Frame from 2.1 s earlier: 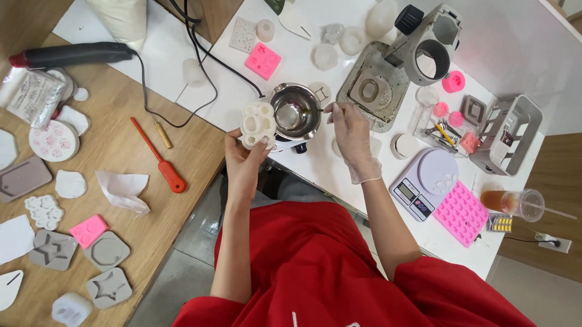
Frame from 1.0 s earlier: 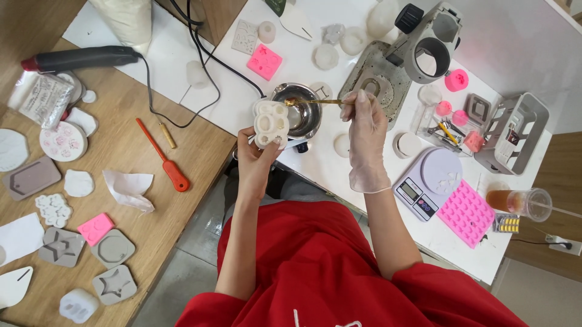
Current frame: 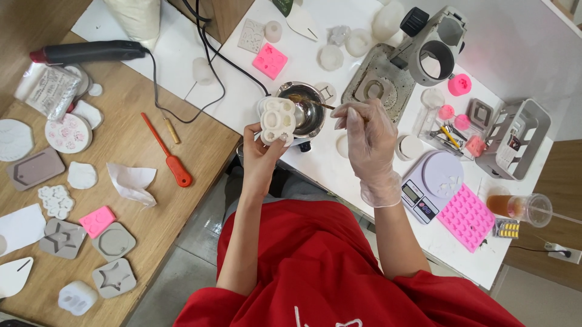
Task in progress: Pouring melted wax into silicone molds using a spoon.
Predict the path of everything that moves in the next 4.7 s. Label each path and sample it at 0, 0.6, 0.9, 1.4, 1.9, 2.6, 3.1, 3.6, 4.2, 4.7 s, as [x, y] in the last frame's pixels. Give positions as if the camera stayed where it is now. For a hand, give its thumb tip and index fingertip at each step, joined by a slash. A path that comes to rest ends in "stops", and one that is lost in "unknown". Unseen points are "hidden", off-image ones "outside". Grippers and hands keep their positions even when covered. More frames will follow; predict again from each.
white multi-cavity silicone mold: [277, 121] [280, 121] [271, 120] [263, 121] [259, 125] [251, 126] [253, 126] [258, 121] [260, 119] [271, 107]
long gold spoon: [326, 106] [319, 112] [327, 101] [325, 112] [324, 115] [324, 114] [327, 108] [324, 116] [321, 116] [346, 103]
left hand: [282, 138]/[269, 125] [285, 138]/[270, 125] [277, 138]/[263, 125] [267, 137]/[253, 125] [251, 127]/[249, 130] [236, 128]/[239, 136] [237, 128]/[240, 135] [243, 125]/[243, 132] [247, 126]/[247, 133] [258, 113]/[256, 123]
right hand: [351, 109]/[337, 116] [336, 118]/[326, 123] [353, 96]/[338, 101] [340, 106]/[328, 112] [340, 111]/[328, 115] [343, 110]/[330, 115] [347, 104]/[335, 108] [340, 107]/[329, 113] [348, 107]/[337, 112] [392, 94]/[377, 102]

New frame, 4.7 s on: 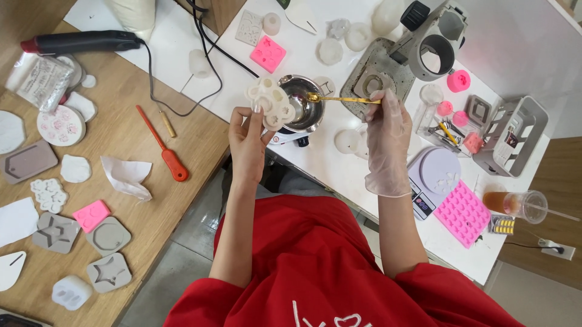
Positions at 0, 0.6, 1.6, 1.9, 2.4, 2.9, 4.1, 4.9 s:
white multi-cavity silicone mold: [270, 102] [284, 94] [284, 94] [283, 95] [283, 96] [281, 97] [269, 99] [280, 98]
long gold spoon: [346, 99] [346, 98] [344, 99] [342, 101] [337, 109] [344, 94] [315, 109] [345, 99]
left hand: [257, 108]/[255, 118] [270, 99]/[269, 110] [271, 100]/[270, 110] [271, 100]/[269, 109] [270, 100]/[269, 110] [268, 102]/[267, 112] [253, 104]/[251, 115] [265, 104]/[261, 114]
right hand: [391, 91]/[376, 99] [401, 89]/[380, 98] [396, 92]/[376, 102] [388, 96]/[371, 105] [369, 111]/[352, 121] [404, 88]/[382, 96] [335, 99]/[324, 104] [389, 86]/[369, 98]

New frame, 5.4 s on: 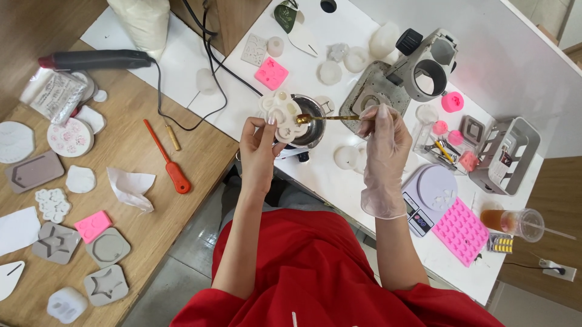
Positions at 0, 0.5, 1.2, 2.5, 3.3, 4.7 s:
white multi-cavity silicone mold: [283, 115] [283, 116] [281, 116] [269, 117] [271, 118] [279, 117]
long gold spoon: [341, 117] [340, 119] [331, 129] [314, 129] [320, 123] [336, 123]
left hand: [271, 121]/[267, 129] [270, 120]/[269, 129] [269, 119]/[269, 128] [256, 123]/[254, 131] [257, 123]/[255, 131] [266, 121]/[264, 130]
right hand: [386, 107]/[367, 117] [380, 111]/[363, 122] [354, 134]/[344, 142] [334, 120]/[323, 125] [344, 119]/[335, 121] [375, 120]/[356, 128]

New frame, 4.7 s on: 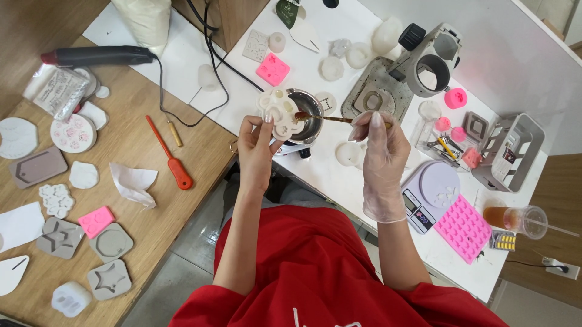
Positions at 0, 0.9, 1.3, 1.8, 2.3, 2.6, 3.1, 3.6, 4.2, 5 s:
white multi-cavity silicone mold: [281, 114] [279, 114] [269, 116] [263, 115] [270, 115] [275, 115] [277, 116] [277, 116] [276, 116] [266, 115]
long gold spoon: [338, 119] [338, 113] [321, 115] [317, 122] [331, 112] [333, 114] [333, 116] [333, 118] [324, 128] [320, 116]
left hand: [268, 118]/[266, 127] [267, 120]/[265, 128] [256, 121]/[256, 129] [249, 123]/[250, 131] [257, 119]/[255, 129] [262, 119]/[261, 129] [265, 119]/[264, 129] [264, 121]/[263, 130] [262, 121]/[261, 130] [253, 122]/[252, 131]
right hand: [377, 116]/[358, 124] [384, 112]/[362, 117] [337, 113]/[327, 115] [331, 113]/[321, 120] [366, 104]/[355, 110] [377, 103]/[359, 113] [375, 107]/[357, 117] [372, 112]/[353, 120] [349, 129]/[338, 137] [333, 111]/[325, 116]

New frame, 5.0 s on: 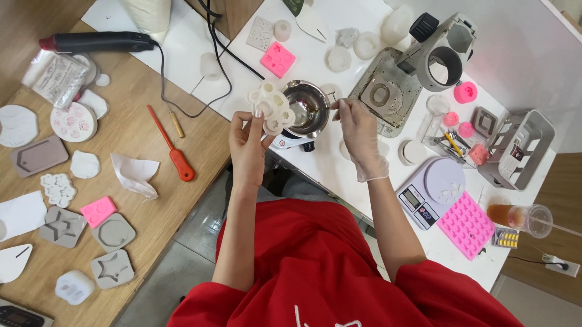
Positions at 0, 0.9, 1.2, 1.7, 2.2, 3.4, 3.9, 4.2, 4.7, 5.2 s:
white multi-cavity silicone mold: [271, 106] [274, 106] [280, 107] [282, 106] [283, 107] [271, 107] [274, 107] [277, 108] stops
long gold spoon: [327, 108] [338, 105] [344, 107] [340, 109] [337, 117] [315, 119] [336, 106] [339, 108] stops
right hand: [341, 104]/[332, 109] [377, 96]/[362, 103] [386, 97]/[367, 106] [383, 102]/[364, 112] [369, 118]/[352, 128] [337, 106]/[326, 113] [372, 96]/[358, 102] [386, 95]/[366, 105] [382, 99]/[361, 111] [384, 103]/[360, 114]

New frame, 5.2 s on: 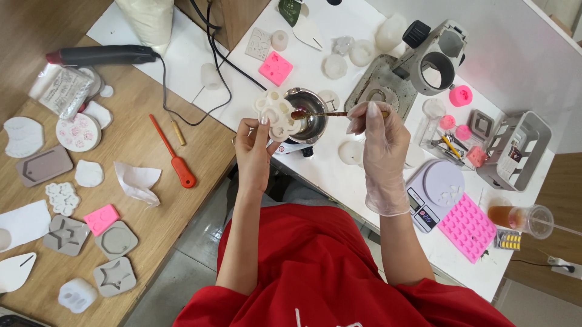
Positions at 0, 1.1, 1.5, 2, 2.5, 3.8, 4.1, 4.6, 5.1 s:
long gold spoon: [335, 114] [324, 123] [318, 124] [337, 112] [336, 115] [339, 109] [331, 111] [315, 125] [335, 109]
right hand: [375, 104]/[353, 116] [340, 112]/[329, 120] [337, 113]/[326, 119] [376, 101]/[362, 108] [377, 101]/[358, 113] [385, 102]/[364, 108] [353, 106]/[339, 110] [334, 112]/[324, 119] [371, 100]/[358, 107]

